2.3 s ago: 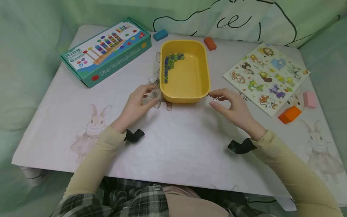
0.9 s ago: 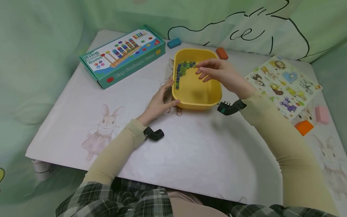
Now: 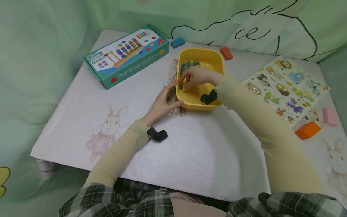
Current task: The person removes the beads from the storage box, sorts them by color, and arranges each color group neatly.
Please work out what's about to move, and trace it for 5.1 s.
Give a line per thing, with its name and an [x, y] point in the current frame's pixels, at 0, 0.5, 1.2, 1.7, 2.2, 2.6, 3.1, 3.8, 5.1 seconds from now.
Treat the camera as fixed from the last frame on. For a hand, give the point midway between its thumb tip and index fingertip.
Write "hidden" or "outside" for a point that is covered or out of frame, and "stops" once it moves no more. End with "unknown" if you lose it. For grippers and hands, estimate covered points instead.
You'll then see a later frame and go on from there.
blue glass bead: [181, 88] [181, 88] [183, 87] [192, 85] [195, 92] [190, 104] [182, 121] stops
right hand: [190, 85] [189, 88] [192, 88] [201, 86] [203, 93] [198, 106] [189, 124] [188, 122] [196, 105]

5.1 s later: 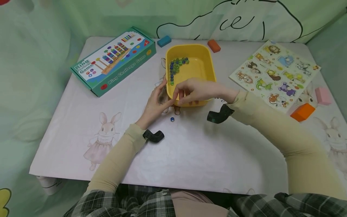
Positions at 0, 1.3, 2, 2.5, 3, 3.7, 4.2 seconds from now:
green glass bead: [172, 83] [172, 83] [172, 84] [175, 76] [174, 84] [173, 117] [173, 130]
right hand: [185, 102] [181, 82] [181, 83] [185, 75] [184, 84] [182, 117] [181, 130]

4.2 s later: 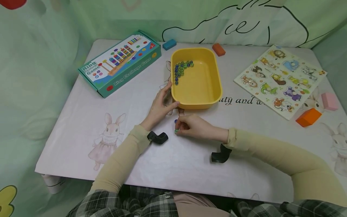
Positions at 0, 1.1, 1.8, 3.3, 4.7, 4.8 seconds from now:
blue glass bead: [177, 83] [177, 83] [177, 83] [177, 82] [182, 118] [181, 121]
right hand: [184, 132] [188, 119] [188, 81] [186, 82] [191, 119] [191, 122]

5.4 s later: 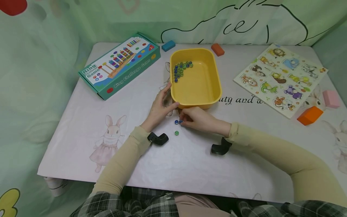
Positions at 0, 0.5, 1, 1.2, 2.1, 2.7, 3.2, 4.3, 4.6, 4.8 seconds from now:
blue glass bead: [176, 81] [176, 81] [176, 81] [176, 81] [176, 81] [176, 81] [178, 81] [192, 88] [193, 104] [193, 111]
right hand: [188, 122] [188, 122] [191, 125] [191, 124] [187, 79] [184, 82] [187, 83] [202, 90] [202, 105] [202, 112]

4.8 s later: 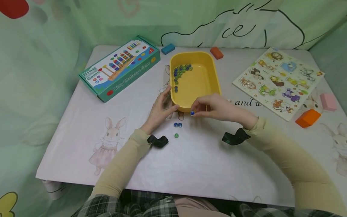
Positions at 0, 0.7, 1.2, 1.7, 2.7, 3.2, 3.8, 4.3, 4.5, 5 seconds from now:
blue glass bead: [192, 113] [187, 123] [185, 124] stops
right hand: [202, 115] [195, 125] [193, 125] [192, 125] [194, 126] [199, 126] [187, 89] [184, 91] [184, 93] [187, 92]

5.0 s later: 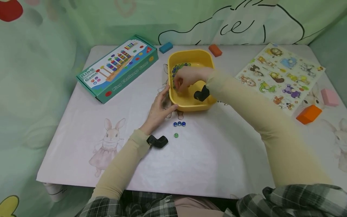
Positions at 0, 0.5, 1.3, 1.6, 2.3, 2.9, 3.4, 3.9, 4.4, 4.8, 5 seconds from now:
pale blue glass bead: [177, 90] [185, 85] [194, 119] [189, 123] stops
right hand: [186, 91] [195, 86] [203, 121] [198, 124] [195, 124] [199, 127] [201, 123] [188, 86] [182, 86] [185, 88] [187, 89]

